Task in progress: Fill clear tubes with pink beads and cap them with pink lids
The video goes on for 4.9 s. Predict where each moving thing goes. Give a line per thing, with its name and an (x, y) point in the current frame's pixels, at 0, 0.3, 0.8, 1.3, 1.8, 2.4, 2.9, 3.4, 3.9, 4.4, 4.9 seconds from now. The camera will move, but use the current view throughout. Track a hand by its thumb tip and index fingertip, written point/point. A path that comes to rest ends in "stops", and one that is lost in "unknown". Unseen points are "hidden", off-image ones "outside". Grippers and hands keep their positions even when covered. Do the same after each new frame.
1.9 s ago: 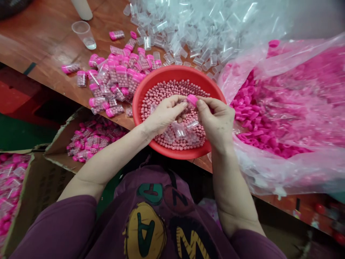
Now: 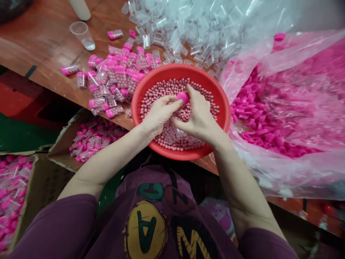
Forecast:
clear plastic tube: (177, 103) (180, 104) (161, 75) hidden hidden hidden hidden hidden hidden hidden hidden
pink flip-top lid: (183, 98) (184, 98) (166, 69) hidden hidden hidden hidden hidden hidden hidden hidden
clear plastic tube: hidden hidden hidden hidden (170, 105) (186, 99) (199, 79) (198, 94) (197, 107) (187, 113) (187, 117)
left hand: (186, 98)/(183, 100) (194, 97)/(185, 100) (165, 70)/(171, 67) (160, 108)/(162, 109) (166, 112)/(175, 98) (187, 105)/(190, 99) (201, 90)/(204, 78) (179, 104)/(179, 106) (207, 107)/(207, 105) (196, 104)/(196, 109) (194, 112)/(191, 113)
right hand: (173, 111)/(180, 85) (175, 110)/(178, 91) (167, 115)/(175, 82) (175, 126)/(174, 124) (173, 112)/(174, 98) (191, 96)/(196, 101) (190, 93)/(185, 99) (199, 126)/(186, 122) (213, 108)/(202, 106) (198, 119)/(193, 120) (232, 115)/(232, 119)

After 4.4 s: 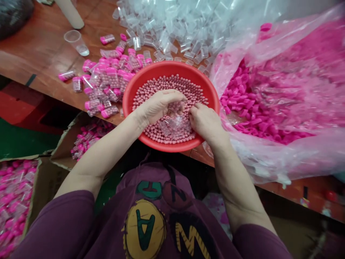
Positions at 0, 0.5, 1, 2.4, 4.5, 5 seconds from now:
clear plastic tube: (176, 106) (176, 110) (186, 104) (175, 117) hidden hidden
pink flip-top lid: hidden hidden (204, 81) (188, 106) hidden hidden
clear plastic tube: hidden hidden hidden hidden (176, 96) (173, 88)
left hand: (183, 97)/(184, 102) (182, 105)/(180, 106) (194, 106)/(193, 99) (195, 109)/(185, 115) (183, 88)/(176, 89) (169, 89)/(169, 92)
right hand: (189, 112)/(186, 115) (225, 108)/(225, 111) (205, 90)/(203, 83) (196, 88)/(185, 81) (174, 97)/(173, 96) (224, 96)/(216, 94)

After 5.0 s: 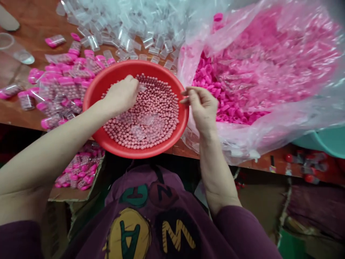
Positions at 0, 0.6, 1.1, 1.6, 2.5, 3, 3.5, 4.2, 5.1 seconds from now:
clear plastic tube: (141, 88) (161, 100) (144, 91) (139, 102) (138, 107) (140, 107) (141, 106) (137, 106) (139, 103)
pink flip-top lid: hidden hidden (182, 77) (151, 92) (140, 99) (143, 101) (143, 102) (143, 99) (141, 96)
left hand: (137, 89)/(139, 92) (160, 105)/(163, 104) (151, 97)/(148, 92) (135, 85)/(145, 95) (145, 101)/(144, 104) (146, 104)/(140, 113) (146, 103)/(141, 112) (146, 101)/(142, 108) (145, 99)/(141, 103)
right hand: (189, 90)/(183, 88) (201, 92)/(198, 90) (175, 79)/(182, 72) (153, 94)/(150, 82) (140, 99)/(144, 101) (146, 107)/(136, 99) (145, 108)/(135, 103) (142, 106)/(141, 94) (140, 109)/(138, 96)

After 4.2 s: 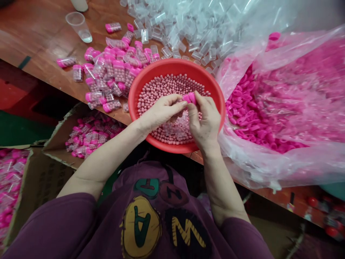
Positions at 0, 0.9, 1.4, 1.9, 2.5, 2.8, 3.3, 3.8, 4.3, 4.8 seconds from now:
pink flip-top lid: (189, 99) (183, 95) hidden hidden hidden hidden hidden hidden hidden hidden
clear plastic tube: hidden hidden hidden (188, 97) (178, 82) (182, 87) (193, 99) (180, 117) (178, 116) (194, 104)
pink flip-top lid: hidden hidden hidden hidden hidden (236, 121) (232, 114) (195, 108) (187, 115) (210, 95)
right hand: (187, 105)/(187, 93) (175, 107)/(178, 94) (188, 98)/(191, 92) (185, 109)/(185, 110) (258, 98)/(242, 96) (238, 119)/(233, 116) (232, 105)/(239, 107) (192, 114)/(185, 101) (196, 118)/(182, 112) (213, 98)/(206, 90)

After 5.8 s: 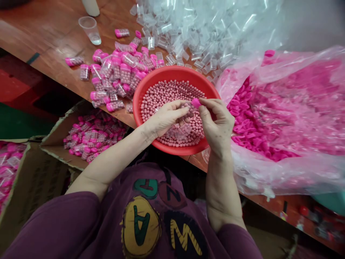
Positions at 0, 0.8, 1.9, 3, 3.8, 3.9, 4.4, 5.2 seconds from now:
clear plastic tube: (187, 111) (184, 113) (183, 113) (181, 107) (179, 106) (182, 110) (190, 114) (190, 119)
pink flip-top lid: (196, 104) (191, 106) (188, 108) (188, 101) (184, 102) (187, 106) (195, 104) (199, 114)
left hand: (193, 107)/(194, 108) (192, 109)/(194, 112) (196, 111)/(190, 113) (188, 105)/(188, 102) (186, 107)/(183, 101) (187, 113)/(184, 102) (190, 106)/(192, 112) (198, 117)/(193, 124)
right hand: (199, 106)/(194, 100) (195, 108)/(190, 106) (178, 119)/(188, 101) (180, 111)/(187, 92) (181, 109)/(181, 103) (183, 113)/(185, 102) (179, 119)/(197, 97) (196, 112)/(192, 105)

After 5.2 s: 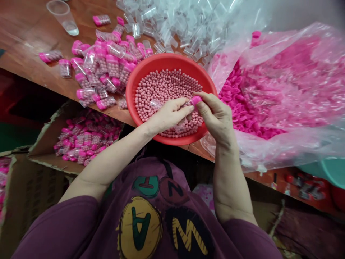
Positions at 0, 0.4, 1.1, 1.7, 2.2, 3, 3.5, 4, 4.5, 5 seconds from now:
pink flip-top lid: (196, 101) (190, 100) (187, 99) (190, 99) (187, 106) hidden hidden hidden hidden hidden
clear plastic tube: hidden hidden hidden hidden hidden (174, 98) (179, 101) (168, 99) (203, 98) (185, 98)
left hand: (195, 105)/(192, 112) (190, 100)/(187, 106) (187, 102)/(188, 105) (201, 105)/(198, 106) (189, 103)/(189, 112) (166, 104)/(171, 103) (175, 106)/(178, 99) (164, 104)/(163, 100) (201, 106)/(201, 99) (186, 99)/(186, 96)
right hand: (193, 100)/(188, 93) (182, 108)/(186, 88) (175, 112)/(181, 94) (176, 116)/(186, 90) (171, 114)/(180, 104) (169, 102)/(170, 95) (182, 96)/(177, 99) (173, 116)/(169, 116) (236, 108)/(233, 109) (231, 97)/(228, 101)

